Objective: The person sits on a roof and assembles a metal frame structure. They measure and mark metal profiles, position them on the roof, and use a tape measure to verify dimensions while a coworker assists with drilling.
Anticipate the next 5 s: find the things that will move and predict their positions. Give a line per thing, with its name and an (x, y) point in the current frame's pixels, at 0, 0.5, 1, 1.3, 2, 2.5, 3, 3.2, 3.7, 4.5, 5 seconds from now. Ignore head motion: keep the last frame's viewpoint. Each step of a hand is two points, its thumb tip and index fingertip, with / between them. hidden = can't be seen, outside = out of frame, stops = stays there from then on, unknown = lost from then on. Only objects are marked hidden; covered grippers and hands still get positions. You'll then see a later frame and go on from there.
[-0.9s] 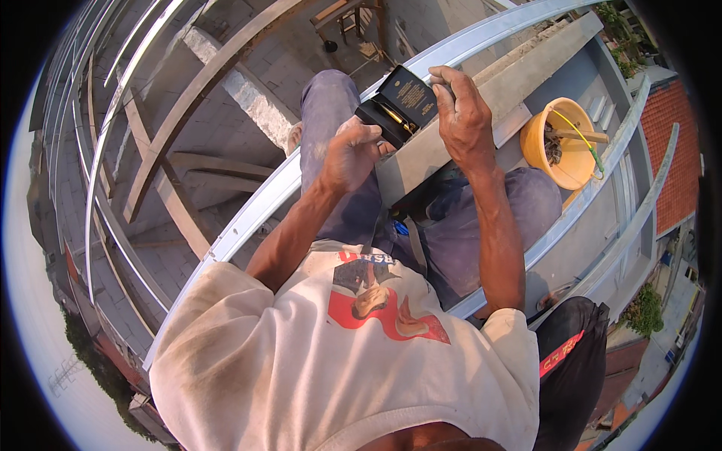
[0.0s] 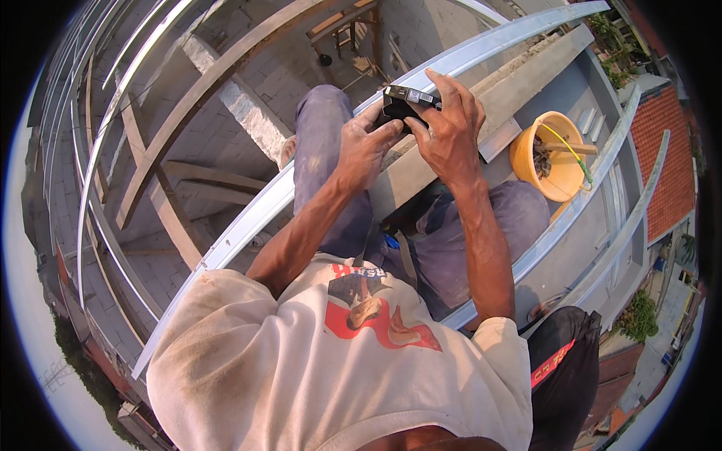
black cigarette pack: (406, 106) (407, 101) (411, 104) (408, 105) (431, 111) stops
left hand: (401, 123)/(401, 100) (404, 119)/(404, 95) (403, 115)/(405, 96) (398, 112)/(401, 95) (423, 117)/(423, 103) (417, 108)/(422, 106) (412, 112)/(408, 104) (416, 111)/(412, 105) (417, 113)/(416, 107) (421, 109)/(416, 104) (425, 107)/(423, 105)
right hand: (413, 124)/(414, 110) (415, 121)/(414, 107) (421, 116)/(419, 106) (429, 112)/(418, 104) (449, 96)/(444, 85) (456, 97)/(456, 87) (426, 115)/(429, 99) (427, 113)/(430, 100) (435, 104)/(439, 102) (430, 104)/(433, 94) (436, 102)/(437, 94)

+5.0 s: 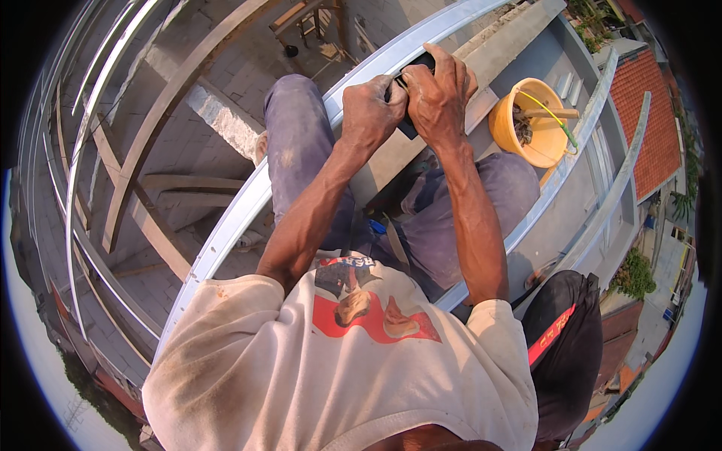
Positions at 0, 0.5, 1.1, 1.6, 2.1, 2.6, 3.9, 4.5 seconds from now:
black cigarette pack: (407, 91) (406, 99) (402, 105) (400, 102) (410, 92) (412, 90) (445, 112) (444, 107)
left hand: (399, 84)/(396, 83) (391, 86)/(390, 85) (384, 83)/(385, 96) (381, 80)/(379, 92) (390, 84)/(396, 96) (387, 82)/(392, 95) (426, 84)/(431, 91) (428, 84)/(431, 94)
right hand: (409, 78)/(410, 70) (409, 81)/(409, 78) (408, 86)/(404, 79) (404, 94)/(406, 86) (417, 95)/(419, 89) (411, 98)/(412, 89) (449, 113)/(455, 111) (441, 113)/(448, 108)

